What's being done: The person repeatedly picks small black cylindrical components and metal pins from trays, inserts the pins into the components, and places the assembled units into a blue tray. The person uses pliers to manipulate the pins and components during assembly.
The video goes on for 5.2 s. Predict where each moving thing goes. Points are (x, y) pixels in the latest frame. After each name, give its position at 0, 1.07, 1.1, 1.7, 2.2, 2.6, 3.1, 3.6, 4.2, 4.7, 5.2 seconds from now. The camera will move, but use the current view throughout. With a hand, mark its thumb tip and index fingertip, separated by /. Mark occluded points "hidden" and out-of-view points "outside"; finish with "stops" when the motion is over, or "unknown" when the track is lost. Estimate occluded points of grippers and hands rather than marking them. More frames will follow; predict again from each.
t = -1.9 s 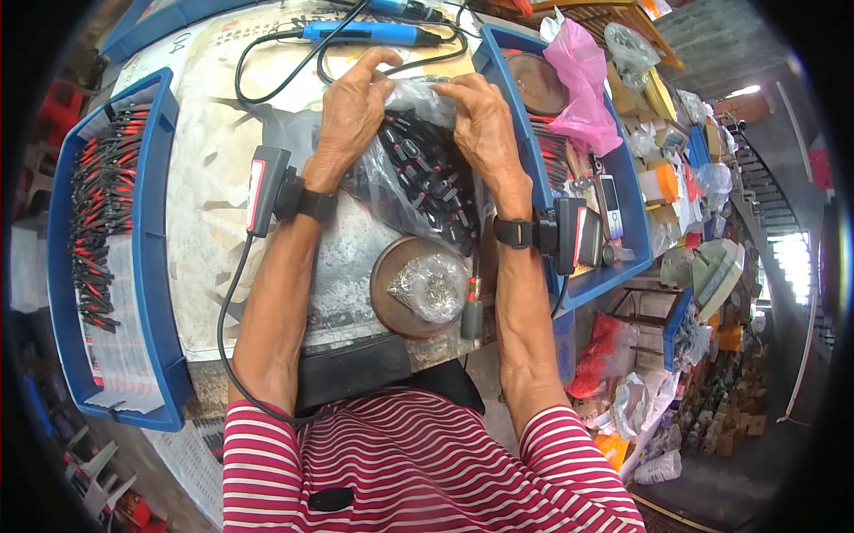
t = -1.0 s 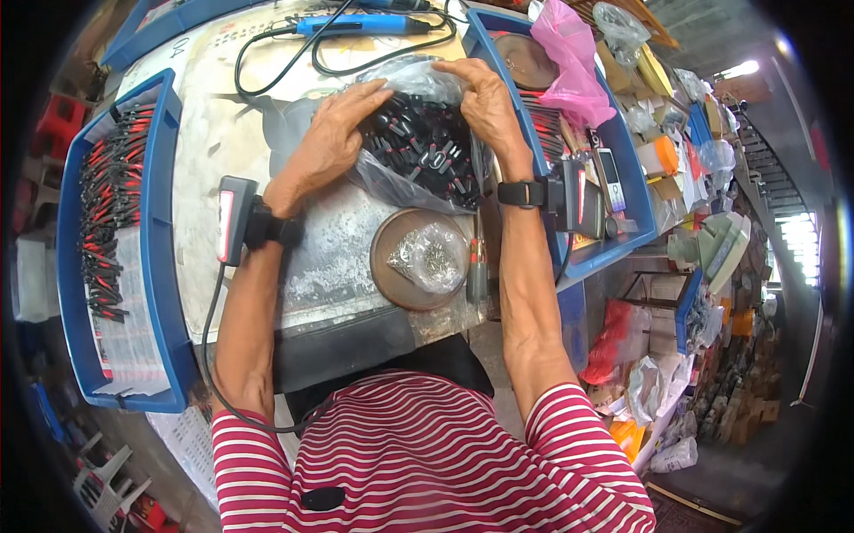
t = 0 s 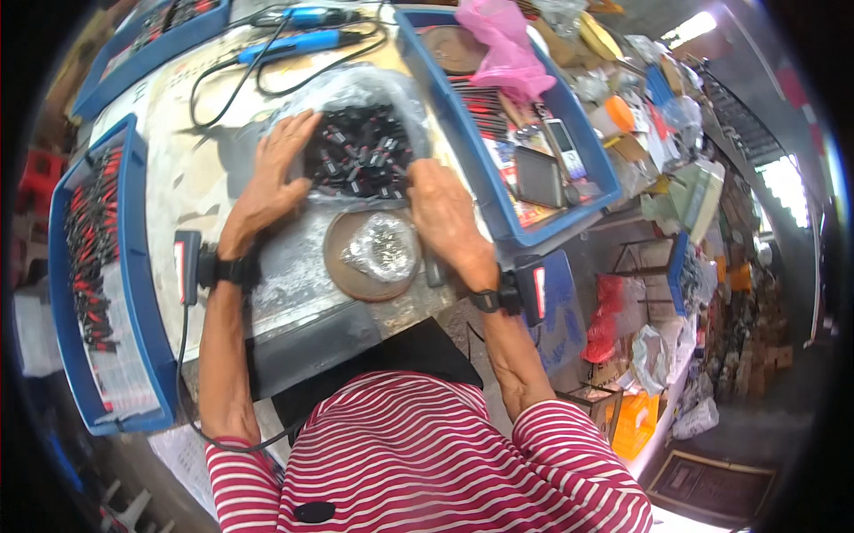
small clear bag of metal pins: (382, 247) (382, 247) (382, 247) (382, 247) (382, 247) (382, 247) (387, 243) (367, 244) (360, 250) (340, 276) (340, 276)
grey and red compass leg: hidden hidden hidden hidden hidden (515, 139) (414, 202) (382, 214) (373, 217) (364, 229) (328, 260)
left hand: (307, 188)/(317, 117) (258, 190)/(255, 143) (250, 194)/(248, 148) (142, 318)/(136, 285) (118, 343)/(112, 317) (183, 334)/(182, 305) (351, 272)/(378, 250) (333, 268)/(347, 249) (331, 266)/(348, 248) (282, 269)/(291, 240) (109, 275)/(110, 252)
right hand: (417, 189)/(419, 180) (510, 157)/(513, 151) (504, 159)/(507, 153) (495, 157)/(499, 157) (498, 157)/(502, 156) (505, 154)/(516, 151) (420, 221)/(425, 217) (390, 233)/(396, 219) (378, 233)/(376, 218) (362, 242)/(352, 232) (339, 260)/(325, 239)

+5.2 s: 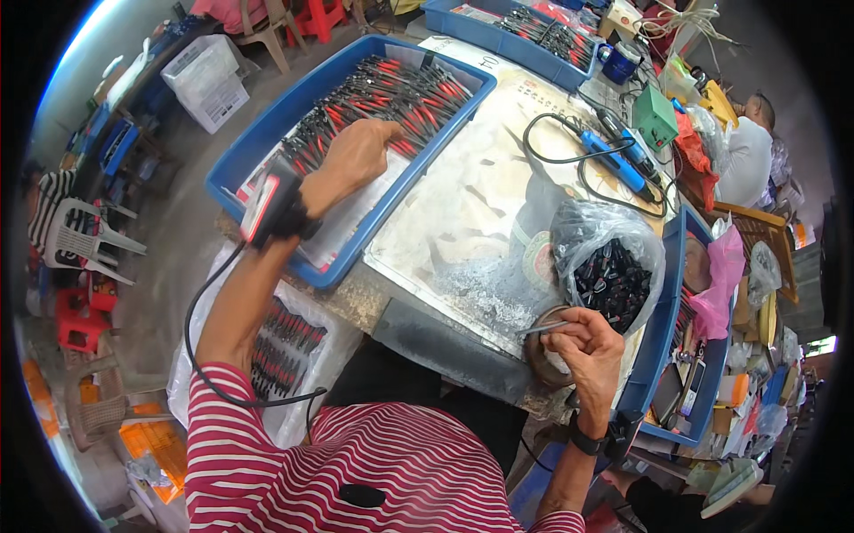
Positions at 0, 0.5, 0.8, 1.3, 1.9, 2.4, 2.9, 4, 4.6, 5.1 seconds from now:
grey and red compass leg: (550, 328) (579, 327) (572, 309) (566, 308) (545, 323) (539, 315) (542, 314) (528, 355) (561, 306) (542, 306)
black and red compass leg: hidden hidden (404, 133) (551, 263) (539, 308) (537, 305) (533, 309) (525, 351) (560, 303) (543, 302)
left hand: (379, 146)/(397, 135) (401, 151)/(406, 145) (400, 140)/(402, 130) (551, 274)/(558, 254) (555, 300)/(552, 296) (558, 292)/(554, 290) (558, 288)/(553, 287) (557, 325)/(548, 330) (566, 314)/(562, 308) (545, 311)/(543, 301)
right hand: (557, 334)/(561, 314) (577, 321)/(579, 316) (567, 307)/(566, 306) (557, 312)/(560, 309) (540, 324)/(566, 290) (539, 313)/(563, 272) (542, 308)/(561, 275) (570, 321)/(562, 309) (599, 302)/(591, 298) (607, 292)/(602, 274)

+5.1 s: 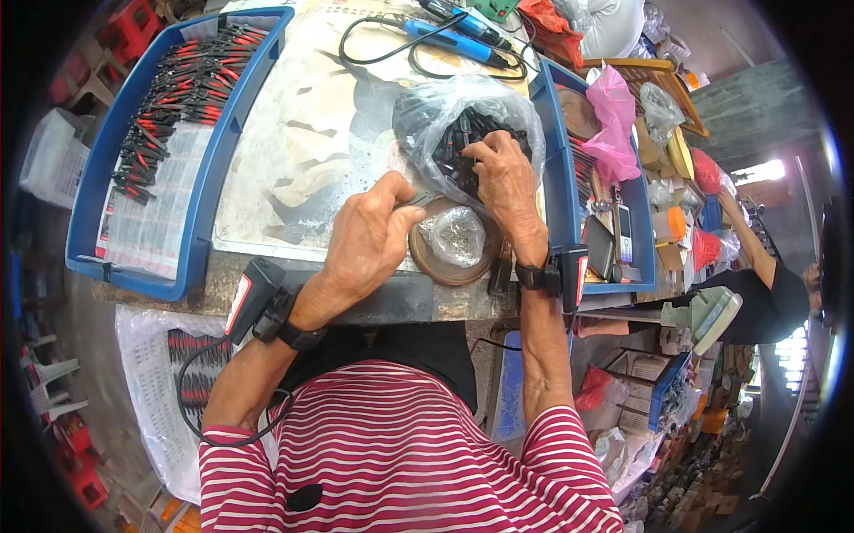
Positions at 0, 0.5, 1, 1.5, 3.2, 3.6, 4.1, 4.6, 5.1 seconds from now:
grey and red compass leg: (407, 207) (417, 212) (407, 220) (402, 226) (407, 290) (416, 283) (391, 241) (390, 253) (416, 251)
black and red compass leg: (406, 203) (414, 209) (405, 218) (399, 224) hidden hidden hidden (388, 251) hidden
small black cylindrical cap: hidden (470, 160) (449, 205) (435, 216) (424, 287) (429, 280) (410, 237) (417, 245) (434, 237)
left hand: (412, 211)/(406, 202) (423, 220)/(421, 204) (410, 227)/(412, 209) (407, 234)/(406, 216) (411, 299)/(413, 282) (417, 289)/(414, 280) (397, 250)/(402, 229) (408, 259)/(408, 240) (424, 248)/(427, 238)
right hand: (483, 167)/(470, 151) (488, 165)/(484, 158) (468, 197)/(462, 191) (452, 209)/(445, 206) (431, 295)/(433, 279) (434, 289)/(437, 275) (464, 240)/(462, 230) (460, 239)/(461, 236) (473, 234)/(470, 231)

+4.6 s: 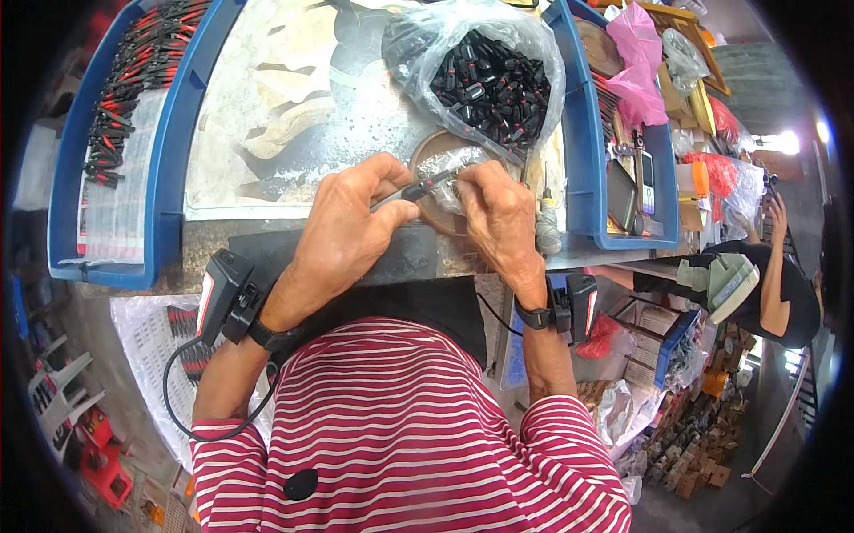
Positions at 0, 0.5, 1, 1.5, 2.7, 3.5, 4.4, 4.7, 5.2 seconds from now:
grey and red compass leg: (383, 203) (414, 199) (416, 191) hidden hidden (417, 244) (417, 244) hidden hidden
black and red compass leg: (380, 200) hidden hidden hidden hidden (406, 246) (410, 247) hidden hidden
small black cylindrical cap: (415, 192) (435, 181) (437, 173) (436, 181) (442, 198) (445, 214) (445, 211) (427, 204) (428, 199)
left hand: (404, 209)/(404, 186) (423, 196)/(427, 183) (423, 193)/(429, 178) (425, 196)/(425, 181) (441, 201)/(432, 208) (438, 211)/(428, 221) (439, 210)/(433, 219) (426, 209)/(421, 208) (428, 208)/(427, 200)
right hand: (467, 182)/(468, 179) (482, 177)/(479, 173) (463, 174)/(464, 159) (453, 179)/(463, 164) (452, 184)/(439, 184) (456, 195)/(444, 200) (471, 193)/(458, 191) (466, 190)/(465, 179) (467, 184)/(470, 181)

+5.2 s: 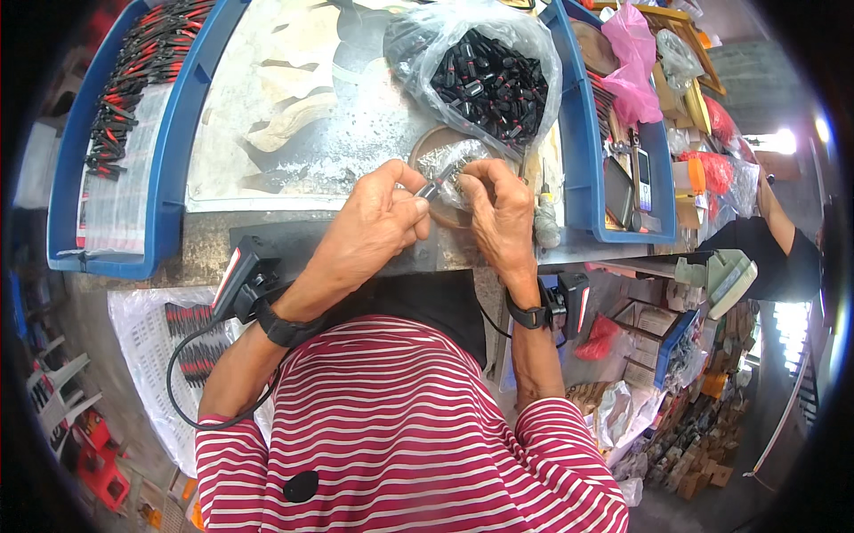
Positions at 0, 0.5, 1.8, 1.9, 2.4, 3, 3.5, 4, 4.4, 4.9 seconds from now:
grey and red compass leg: hidden hidden hidden hidden hidden (407, 226) (367, 166) (312, 121) (281, 30) (297, 21)
black and red compass leg: hidden hidden hidden hidden hidden hidden (365, 169) (311, 80) (283, 34) (297, 25)
small black cylindrical cap: (428, 191) (432, 187) (437, 198) (436, 196) (441, 195) (434, 195) (396, 166) (336, 104) (331, 22) (338, 19)
left hand: (429, 199)/(428, 191) (421, 198)/(422, 191) (426, 212)/(433, 205) (424, 210)/(432, 204) (436, 190)/(431, 201) (428, 193)/(421, 203) (391, 171)/(394, 162) (310, 109)/(336, 83) (195, 8)/outside (175, 72)/(184, 57)
right hand: (466, 179)/(469, 175) (455, 192)/(456, 185) (444, 192)/(442, 179) (445, 192)/(440, 181) (451, 178)/(437, 182) (443, 176)/(429, 181) (418, 174)/(401, 151) (348, 110)/(333, 88) (345, 26)/(345, 17) (346, 21)/(345, 14)

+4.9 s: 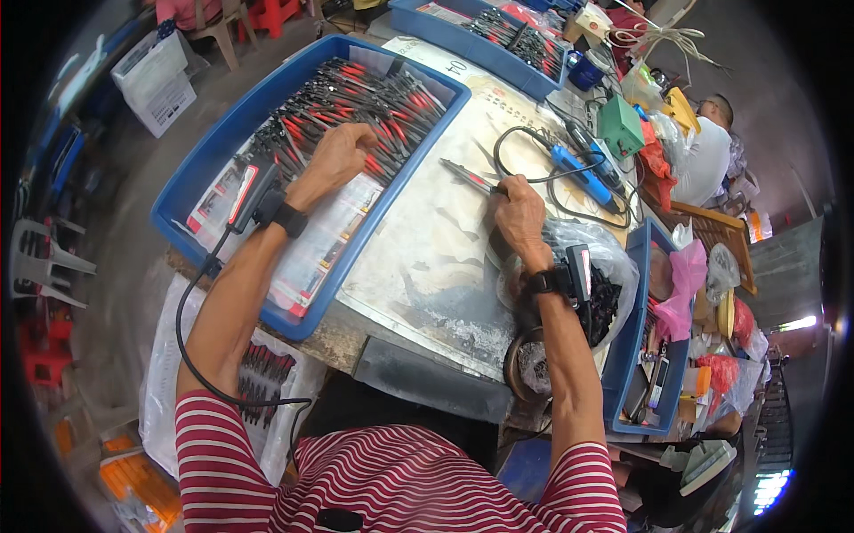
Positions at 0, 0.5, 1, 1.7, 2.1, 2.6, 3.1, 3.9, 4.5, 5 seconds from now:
black and red compass leg: hidden hidden hidden (352, 106) (394, 124) (476, 299) (496, 358) (496, 356) (488, 350) (486, 349)
grey and red compass leg: hidden hidden hidden hidden hidden hidden (643, 366) (532, 382) (508, 351) (496, 350)
left hand: (358, 153)/(370, 143) (370, 162)/(384, 154) (372, 173)/(387, 162) (349, 109)/(354, 98) (379, 124)/(391, 107) (487, 297)/(491, 277) (510, 346)/(509, 331) (513, 342)/(511, 332) (508, 323)/(501, 320) (507, 319)/(498, 321)
right hand: (501, 195)/(503, 189) (494, 183)/(496, 176) (512, 201)/(515, 182) (641, 342)/(642, 336) (616, 364)/(618, 363) (611, 359)/(616, 367) (647, 360)/(645, 367) (538, 374)/(531, 349) (514, 349)/(505, 348) (496, 353)/(508, 313)

